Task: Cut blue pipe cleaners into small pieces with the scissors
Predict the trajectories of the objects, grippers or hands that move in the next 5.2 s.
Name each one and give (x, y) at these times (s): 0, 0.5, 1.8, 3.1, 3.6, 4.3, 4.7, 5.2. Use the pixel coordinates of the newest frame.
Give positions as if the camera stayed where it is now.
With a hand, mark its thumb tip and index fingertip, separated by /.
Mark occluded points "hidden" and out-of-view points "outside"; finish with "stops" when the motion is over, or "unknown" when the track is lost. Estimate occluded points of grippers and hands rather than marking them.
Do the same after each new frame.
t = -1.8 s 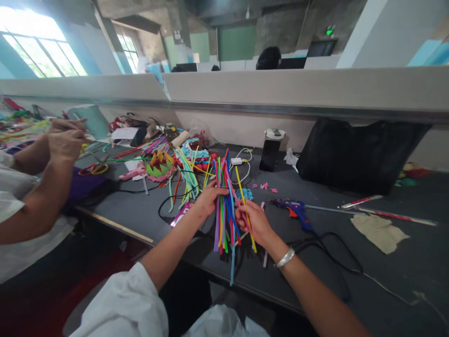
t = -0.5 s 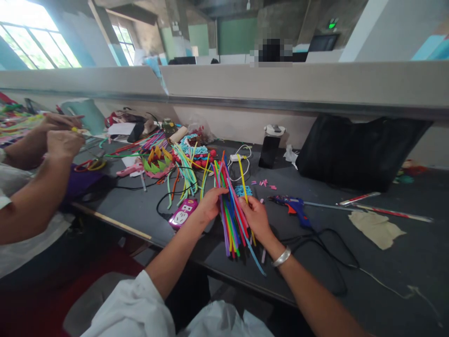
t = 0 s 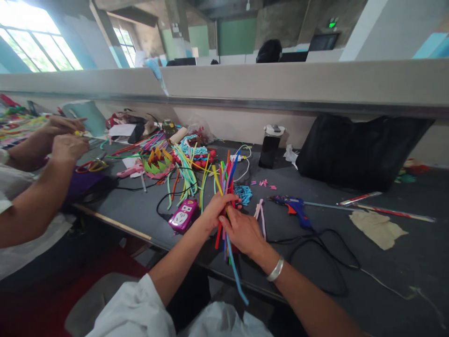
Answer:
left hand: (238, 197)/(236, 196) (229, 192)/(237, 187) (233, 191)/(234, 190) (231, 190)/(241, 183) (232, 194)/(244, 188) (231, 194)/(237, 191) (227, 192)/(238, 189) (226, 192)/(239, 188)
right hand: (222, 216)/(224, 208) (241, 203)/(238, 204) (248, 196)/(243, 202) (235, 204)/(238, 206) (239, 205)/(242, 209) (243, 200)/(242, 202) (235, 207)/(234, 205) (240, 206)/(242, 202)

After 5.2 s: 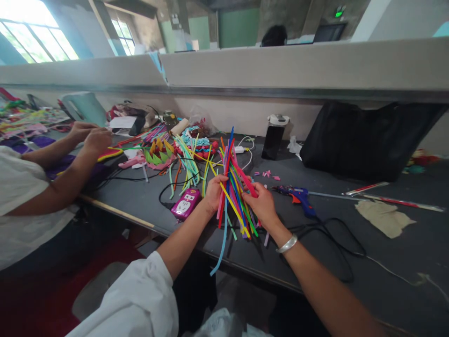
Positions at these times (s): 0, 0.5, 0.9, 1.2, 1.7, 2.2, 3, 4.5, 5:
bundle of multicolored pipe cleaners: (230, 190) (230, 191) (230, 190) (231, 190) (230, 191) (227, 190) (225, 190) (202, 174) (206, 172)
bunch of hot pink pipe cleaners: (248, 186) (242, 190) (242, 189) (244, 189) (242, 190) (246, 193) (246, 189) (300, 160) (348, 190)
left hand: (228, 180)/(241, 176) (228, 179)/(240, 174) (227, 178)/(241, 175) (228, 179)/(240, 175) (234, 175)/(238, 176) (233, 183)/(237, 177) (231, 176)/(232, 177) (214, 164)/(205, 152) (304, 193)/(306, 197)
right hand: (243, 194)/(244, 190) (237, 199)/(236, 199) (235, 202)/(236, 202) (241, 197)/(240, 200) (242, 193)/(239, 195) (241, 189)/(241, 192) (239, 189)/(240, 194) (286, 195)/(280, 199) (280, 201)/(273, 193)

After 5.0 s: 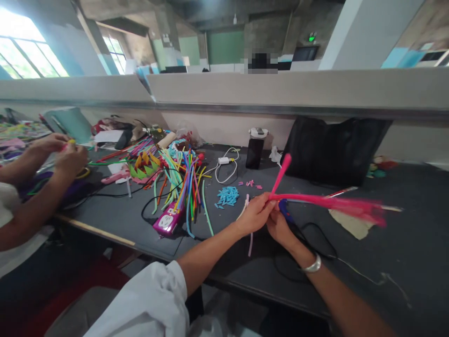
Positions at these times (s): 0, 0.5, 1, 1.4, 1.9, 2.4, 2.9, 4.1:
bunch of hot pink pipe cleaners: (316, 199) (252, 172) (253, 168) (250, 176) (226, 212) (231, 209) stops
left hand: (277, 204)/(280, 207) (265, 198)/(270, 205) (263, 199)/(265, 200) (265, 203)/(261, 203) (258, 211)/(260, 210) (262, 199)/(264, 204) (265, 203)/(268, 205) (257, 215)/(258, 214)
right hand: (260, 211)/(254, 203) (261, 212)/(252, 200) (259, 214)/(257, 217) (270, 204)/(266, 206) (267, 210)/(262, 211) (274, 202)/(272, 190) (274, 202)/(270, 192) (274, 207)/(270, 209)

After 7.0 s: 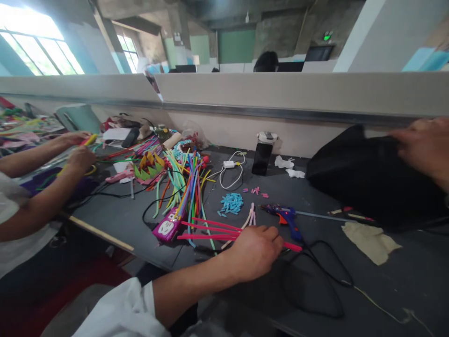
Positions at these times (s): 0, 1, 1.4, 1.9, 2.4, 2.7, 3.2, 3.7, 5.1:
bunch of hot pink pipe cleaners: (237, 235) (239, 226) (307, 185) (309, 196) (282, 190) (280, 198) (278, 195) (268, 192) (276, 188)
left hand: (273, 254)/(275, 250) (251, 239)/(251, 239) (225, 183)/(222, 170) (276, 230)/(276, 231) (275, 233)/(278, 232) (275, 235)/(276, 238) (275, 235)/(275, 236) (275, 235)/(276, 235) (274, 231)/(268, 231)

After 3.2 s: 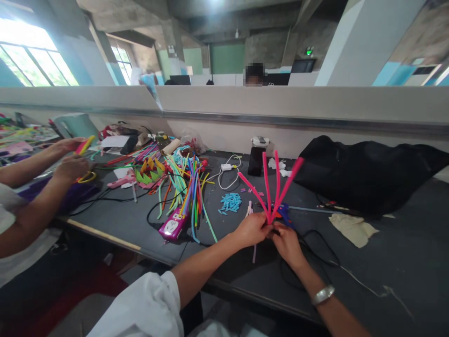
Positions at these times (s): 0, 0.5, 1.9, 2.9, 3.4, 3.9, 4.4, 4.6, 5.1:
bundle of multicolored pipe cleaners: (192, 191) (192, 191) (192, 191) (192, 191) (192, 191) (192, 191) (192, 189) (188, 180) (178, 167)
bunch of hot pink pipe cleaners: (272, 191) (263, 189) (270, 185) (269, 188) (281, 192) (275, 191) (274, 188) stops
left hand: (272, 226)/(272, 228) (272, 226)/(272, 227) (270, 224)/(265, 224) (275, 225)/(271, 224) (276, 225)/(273, 222) (265, 214)/(260, 204) (203, 190)/(193, 179) (196, 181)/(193, 177) (186, 164)/(186, 161)
right hand: (270, 231)/(269, 237) (269, 230)/(265, 229) (263, 226)/(261, 228) (264, 226)/(260, 226) (268, 226)/(261, 225) (267, 227)/(264, 229) stops

